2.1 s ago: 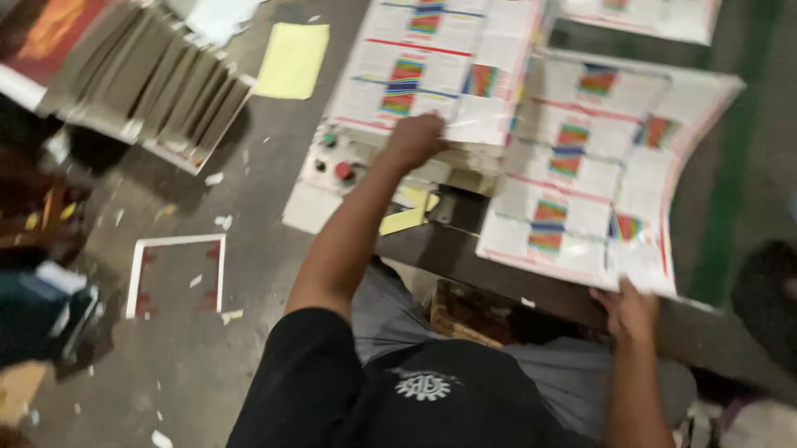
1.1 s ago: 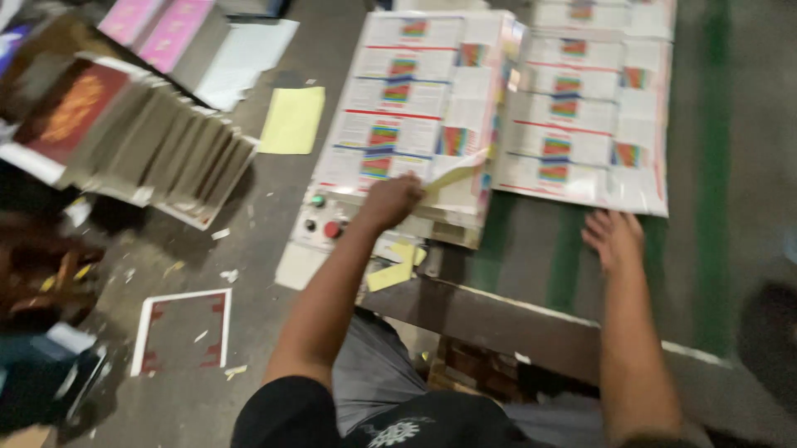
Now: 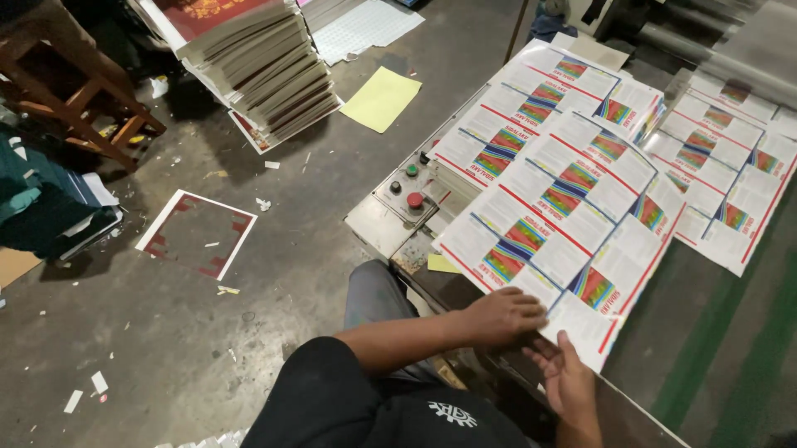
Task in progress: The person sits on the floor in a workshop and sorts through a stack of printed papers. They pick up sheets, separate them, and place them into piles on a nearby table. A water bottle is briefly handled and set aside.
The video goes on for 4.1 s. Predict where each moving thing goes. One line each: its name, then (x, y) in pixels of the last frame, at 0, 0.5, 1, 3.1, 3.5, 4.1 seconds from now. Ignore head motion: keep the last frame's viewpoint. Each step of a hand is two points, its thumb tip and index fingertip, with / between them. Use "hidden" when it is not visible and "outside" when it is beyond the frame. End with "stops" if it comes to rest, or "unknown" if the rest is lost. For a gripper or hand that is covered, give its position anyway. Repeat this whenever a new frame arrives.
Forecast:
printed label sheet: (567, 230) (656, 299) (677, 288) (701, 156) stops
printed label sheet: (548, 100) (548, 100) (548, 100) (548, 100) (541, 147) (651, 274)
left hand: (530, 331)/(544, 320) (521, 239)/(529, 202) (526, 219)/(518, 212) (517, 223)/(520, 183) (499, 222)/(503, 218) (503, 209)/(509, 207)
right hand: (561, 340)/(552, 325) (646, 427)/(664, 415) (640, 407)/(643, 400) unknown

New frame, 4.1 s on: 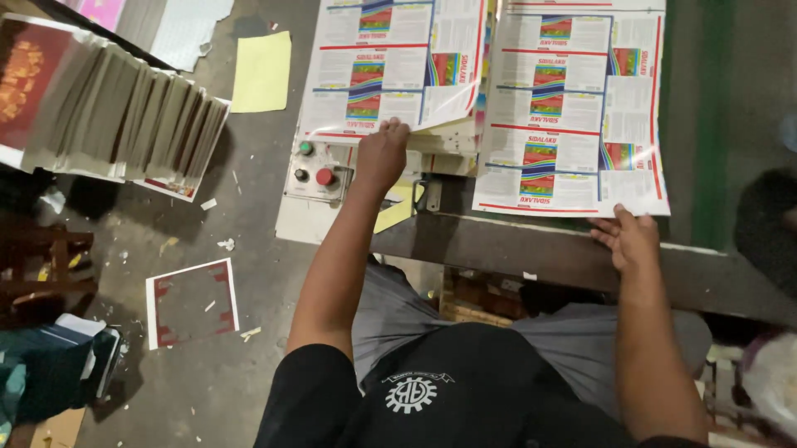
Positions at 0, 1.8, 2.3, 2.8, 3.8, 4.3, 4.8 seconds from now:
printed label sheet: (573, 112) outside outside outside hidden hidden hidden
printed label sheet: (396, 50) hidden hidden (564, 213) (578, 61) outside outside
printed label sheet: hidden (383, 29) (383, 29) (383, 29) (383, 29) (412, 51) (517, 127)
left hand: (398, 137)/(402, 132) (301, 180)/(286, 180) (300, 176)/(288, 175) (297, 177)/(286, 178) (414, 145)/(400, 114) (438, 159)/(442, 142) (474, 177)/(473, 163)

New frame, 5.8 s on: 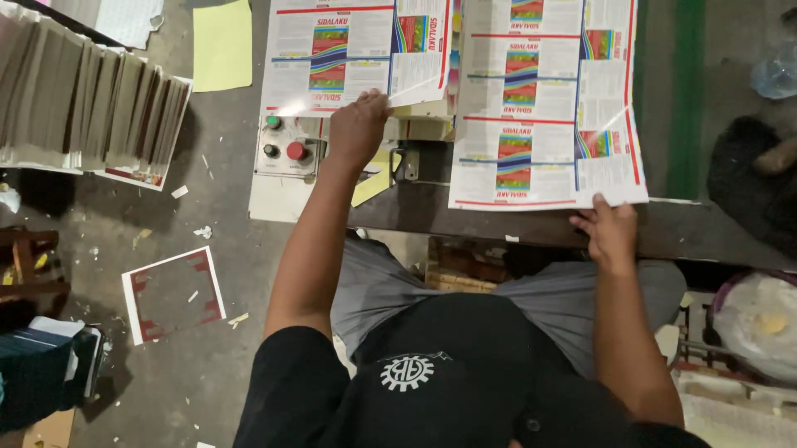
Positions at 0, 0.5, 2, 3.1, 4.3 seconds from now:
printed label sheet: (548, 93) (547, 45) (547, 45) hidden hidden
printed label sheet: (359, 44) outside (558, 149) (556, 59) outside
printed label sheet: hidden hidden outside (360, 17) outside
left hand: (389, 110)/(381, 108) (358, 75)/(359, 69) (404, 118)/(380, 79) (400, 114)/(379, 86) (381, 115)/(381, 104)
right hand: (597, 196)/(600, 185) (584, 193)/(588, 181) (628, 258)/(631, 244) (614, 163)/(612, 154) (529, 134)/(541, 113)

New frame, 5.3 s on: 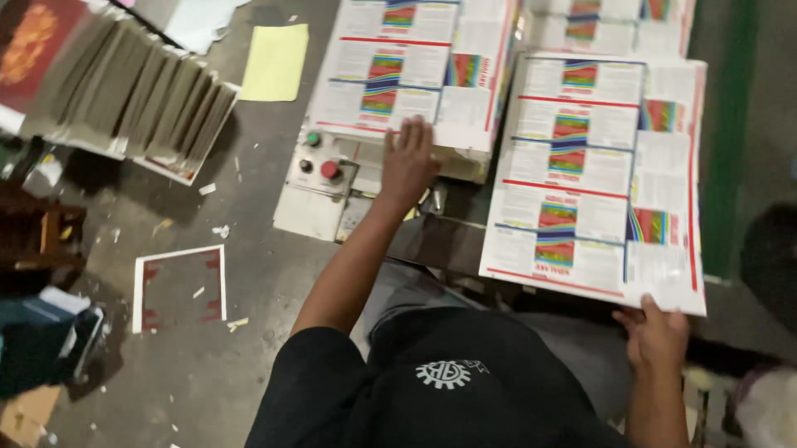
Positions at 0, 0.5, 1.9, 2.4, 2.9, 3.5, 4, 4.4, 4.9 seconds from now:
printed label sheet: (595, 180) (590, 121) outside outside outside outside hidden hidden hidden
printed label sheet: (413, 60) (418, 48) hidden hidden (573, 179) (599, 94) (555, 73) stops
printed label sheet: hidden hidden (408, 9) (413, 32) (408, 21) (422, 23) (395, 23) (430, 137) (561, 167)
left hand: (443, 159)/(426, 123) (433, 136)/(429, 124) (449, 145)/(426, 104) (433, 124)/(423, 124) (429, 129)/(424, 120) (436, 127)/(428, 120) (431, 123)/(424, 128) (488, 234)/(490, 221) (440, 156)/(419, 114)
right hand: (644, 295)/(655, 279) (623, 213)/(623, 206) unknown

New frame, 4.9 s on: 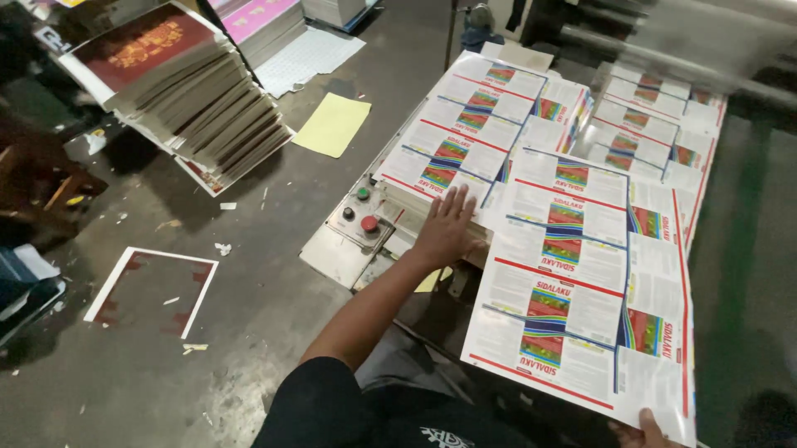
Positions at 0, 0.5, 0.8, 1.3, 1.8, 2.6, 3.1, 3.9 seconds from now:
printed label sheet: (585, 286) (613, 330) (624, 295) (637, 231) (648, 204) (648, 204) (648, 204) hidden
printed label sheet: (486, 131) (486, 131) (536, 149) (539, 127) (511, 128) (517, 240) (618, 278) (622, 247)
printed label sheet: hidden hidden hidden hidden hidden (506, 123) (506, 123) (537, 135)
left hand: (481, 242)/(474, 202) (472, 220)/(471, 208) (478, 207)/(478, 210) (474, 206)/(475, 206) (471, 204)/(470, 205) (510, 350)/(519, 334) (485, 241)/(489, 210) (478, 211)/(479, 208)
right hand: (638, 415)/(647, 392) outside (643, 432)/(647, 423) (646, 336)/(644, 332) (574, 385)/(567, 372) (545, 349)/(539, 336) (646, 415)/(649, 404) (636, 349)/(634, 344)

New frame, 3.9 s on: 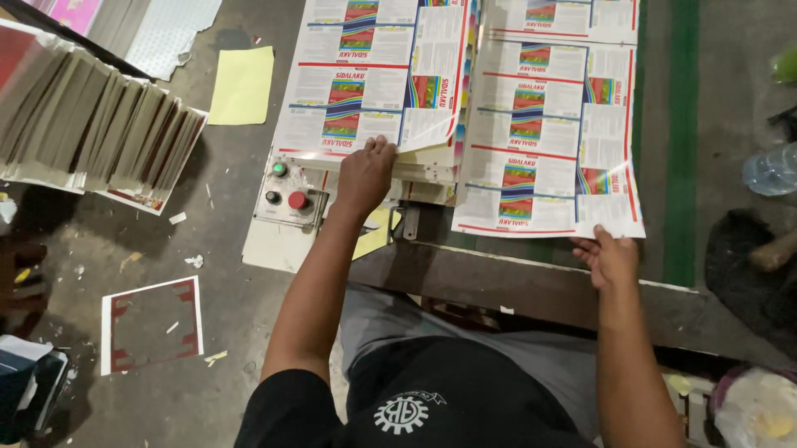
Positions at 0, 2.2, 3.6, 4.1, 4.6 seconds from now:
printed label sheet: (550, 137) outside hidden hidden hidden
printed label sheet: (374, 68) (539, 205) (546, 20) stops
printed label sheet: hidden (358, 61) (415, 172) (487, 210) (534, 235)
left hand: (388, 158)/(388, 154) (387, 166)/(385, 162) (397, 241)/(391, 224) (267, 192)/(251, 194) (283, 195)/(271, 192)
right hand: (597, 229)/(595, 224) (599, 319)/(598, 300) (542, 247)/(545, 226) unknown

